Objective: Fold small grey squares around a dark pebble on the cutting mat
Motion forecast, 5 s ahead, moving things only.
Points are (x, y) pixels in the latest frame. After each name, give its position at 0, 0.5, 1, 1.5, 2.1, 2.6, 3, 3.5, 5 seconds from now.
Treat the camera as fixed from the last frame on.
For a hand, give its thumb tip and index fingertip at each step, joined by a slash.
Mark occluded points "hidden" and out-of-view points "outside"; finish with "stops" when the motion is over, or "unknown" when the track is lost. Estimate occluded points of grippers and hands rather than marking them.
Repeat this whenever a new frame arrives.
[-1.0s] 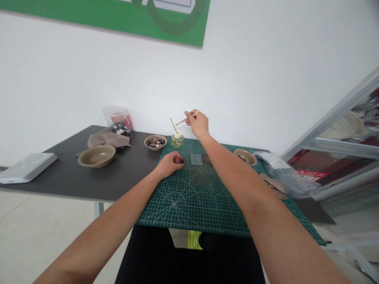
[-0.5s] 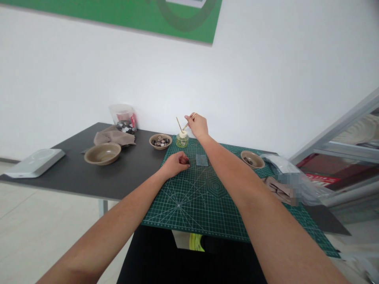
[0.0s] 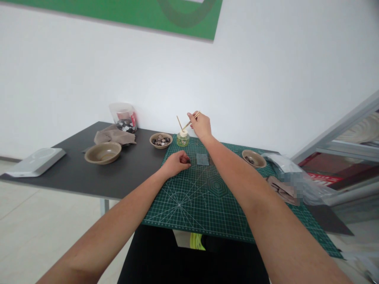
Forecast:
small dark pebble: (186, 159) (185, 159) (185, 159) (185, 159) (186, 159) (185, 159) (186, 159) (188, 159) (246, 157)
right hand: (188, 113)/(189, 120) (186, 121)/(187, 129) (189, 115)/(189, 123) (193, 114)/(191, 122) (195, 113)/(194, 122) (183, 119)/(185, 126) (188, 129)/(194, 128) (189, 162)/(192, 162) (249, 160)/(245, 159)

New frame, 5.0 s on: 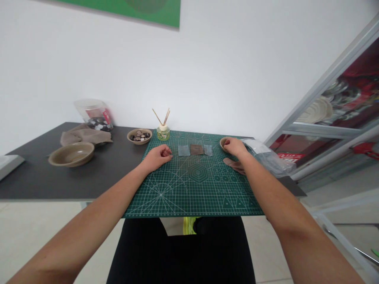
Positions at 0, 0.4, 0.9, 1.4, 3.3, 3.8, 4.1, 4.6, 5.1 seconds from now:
small dark pebble: hidden hidden hidden hidden hidden hidden hidden (139, 128) (160, 132)
left hand: (173, 158)/(170, 155) (168, 159)/(171, 154) (165, 159)/(170, 155) (169, 158)/(171, 156) unknown
right hand: (226, 147)/(223, 146) (221, 139)/(222, 139) (174, 138)/(173, 138) (141, 132)/(140, 134) (139, 139)/(138, 138) (139, 135)/(140, 132) (139, 136)/(137, 135) (138, 131)/(138, 128) (159, 132)/(157, 129)

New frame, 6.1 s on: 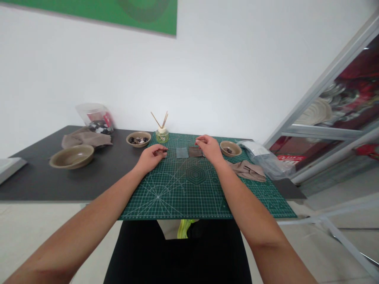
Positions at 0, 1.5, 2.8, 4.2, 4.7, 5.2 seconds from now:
small dark pebble: (163, 152) hidden hidden hidden (173, 157) (176, 158)
grey sandpaper square: (205, 153) (205, 153) (205, 153) (203, 152) (185, 152) (183, 158)
left hand: (167, 154)/(167, 151) (161, 152)/(157, 150) (161, 156)/(156, 153) (158, 148)/(161, 146) (176, 161)/(173, 157) (179, 163)/(175, 156)
right hand: (195, 142)/(194, 142) (193, 155)/(194, 152) (176, 157)/(180, 149) (205, 151)/(205, 153) (191, 153)/(190, 151) (181, 162)/(177, 157)

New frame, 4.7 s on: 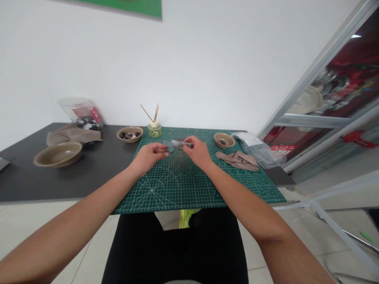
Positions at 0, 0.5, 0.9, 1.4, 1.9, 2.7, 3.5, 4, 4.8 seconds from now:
grey sandpaper square: (179, 144) (177, 151) (173, 156) (169, 153) stops
right hand: (184, 146)/(183, 144) (175, 155)/(171, 151) (173, 158)/(167, 151) (173, 160)/(165, 151) (172, 160)/(165, 151) (175, 158)/(168, 150) stops

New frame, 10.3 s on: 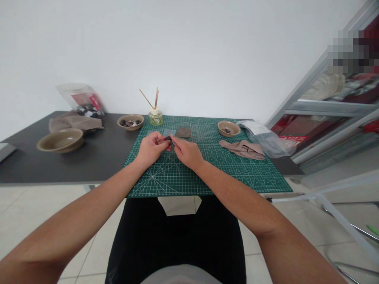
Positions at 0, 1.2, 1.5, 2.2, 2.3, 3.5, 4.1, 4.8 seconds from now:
grey sandpaper square: (172, 139) (171, 141) (173, 140) (182, 137) (181, 134) (176, 139) stops
left hand: (171, 142)/(164, 141) (171, 145)/(165, 142) (171, 143)/(166, 141) (170, 143)/(164, 141) (171, 143)/(167, 141) (173, 146)/(175, 145) (174, 146)/(173, 147) (173, 146)/(172, 147)
right hand: (176, 146)/(169, 136) (175, 147)/(166, 137) (176, 146)/(170, 136) (180, 138)/(175, 135) (182, 136)/(178, 134) (174, 143)/(174, 141) stops

